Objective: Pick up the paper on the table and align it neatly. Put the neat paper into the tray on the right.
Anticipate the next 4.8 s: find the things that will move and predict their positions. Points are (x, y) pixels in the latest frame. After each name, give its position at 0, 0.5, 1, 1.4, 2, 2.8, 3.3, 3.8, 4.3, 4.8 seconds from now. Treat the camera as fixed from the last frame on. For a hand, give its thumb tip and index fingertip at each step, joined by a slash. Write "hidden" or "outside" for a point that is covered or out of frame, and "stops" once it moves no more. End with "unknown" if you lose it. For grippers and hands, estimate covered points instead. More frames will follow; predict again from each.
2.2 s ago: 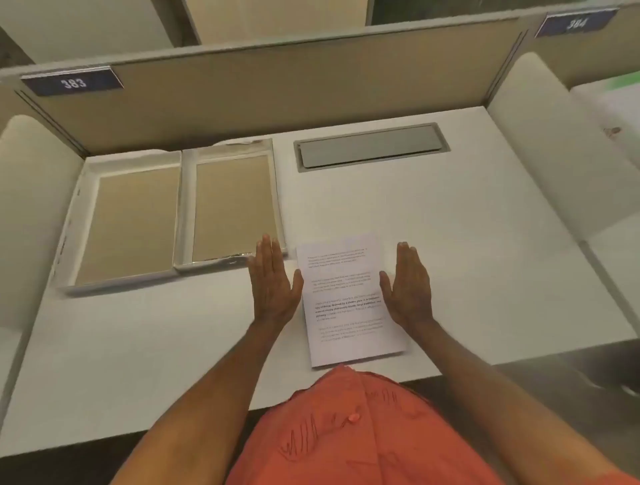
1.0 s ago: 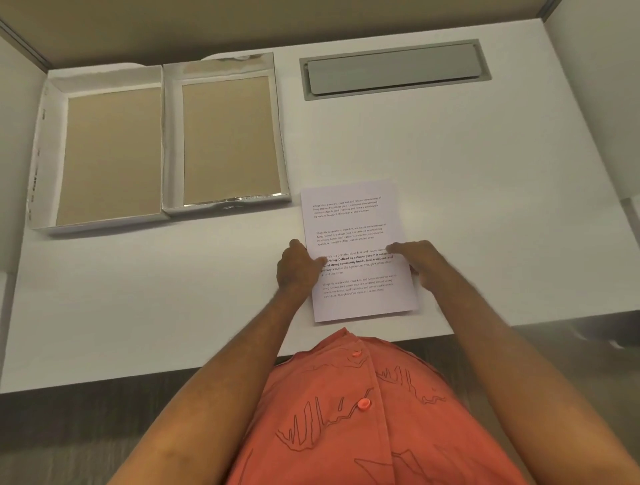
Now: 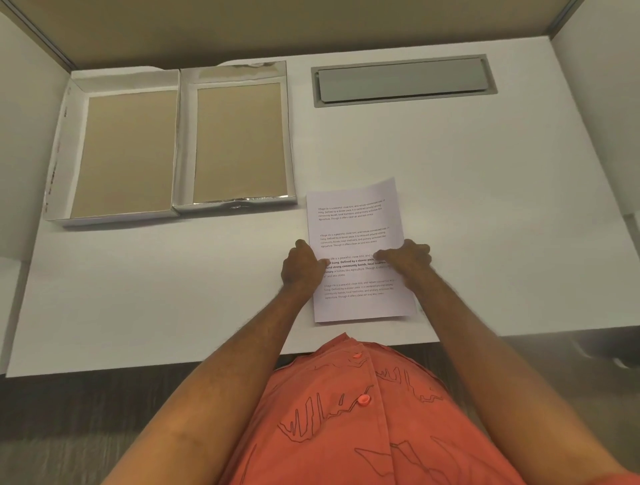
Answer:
stack of printed white paper: (359, 251) (358, 251) (359, 251) (361, 250) (373, 214) (364, 201) (370, 226) (371, 228) (357, 203) (229, 106)
left hand: (327, 261)/(305, 255) (327, 261)/(305, 254) (327, 262)/(305, 254) (328, 260)/(305, 253) (322, 185)/(339, 196) (313, 205)/(309, 183) (330, 234)/(326, 209) (334, 239)/(338, 217) (311, 224)/(312, 205) (195, 130)/(196, 119)
right hand: (374, 255)/(397, 250) (373, 253)/(398, 243) (376, 248)/(396, 244) (383, 246)/(380, 233) (399, 204)/(390, 187) (395, 217)/(404, 198) (403, 240)/(402, 218) (404, 242)/(403, 217) (390, 219)/(389, 194) (277, 118)/(284, 109)

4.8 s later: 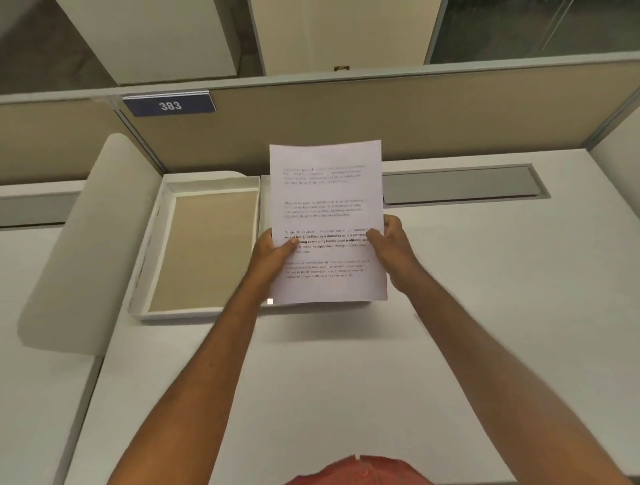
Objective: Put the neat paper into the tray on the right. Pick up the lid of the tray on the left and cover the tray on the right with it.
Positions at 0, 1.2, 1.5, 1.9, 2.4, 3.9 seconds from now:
stack of printed white paper: (327, 222) (309, 238) stops
white cardboard tray lid with floral patches: (200, 246) (200, 246) (200, 246) (200, 246) (200, 246) (187, 230)
left hand: (295, 243)/(294, 232) (285, 250)/(266, 238) (285, 255)/(280, 228) (283, 248)/(284, 231) (226, 248)/(221, 237) (116, 230)/(123, 229)
right hand: (370, 232)/(374, 223) (343, 244)/(345, 237) (336, 237)/(337, 229) (337, 242)/(336, 235) (272, 260)/(274, 248) (247, 283)/(253, 270)

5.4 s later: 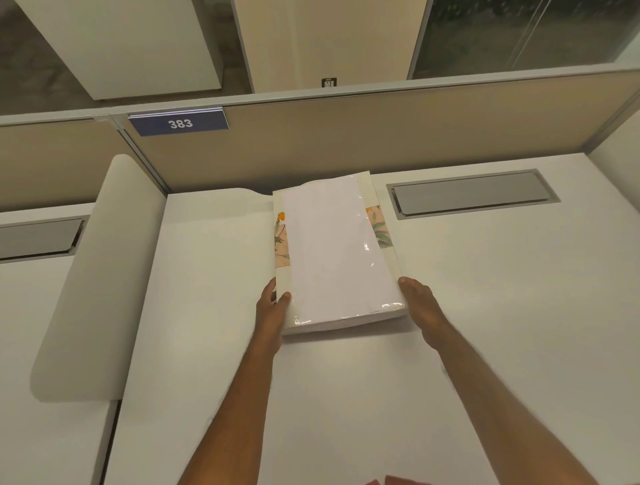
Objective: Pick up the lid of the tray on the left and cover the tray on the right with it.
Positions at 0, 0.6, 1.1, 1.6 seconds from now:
left hand: (286, 299)/(282, 281) (287, 288)/(279, 280) (290, 297)/(291, 299) (291, 301)/(291, 306)
right hand: (401, 281)/(391, 287) (404, 286)/(396, 294) (403, 291)/(401, 301) (401, 298)/(400, 311)

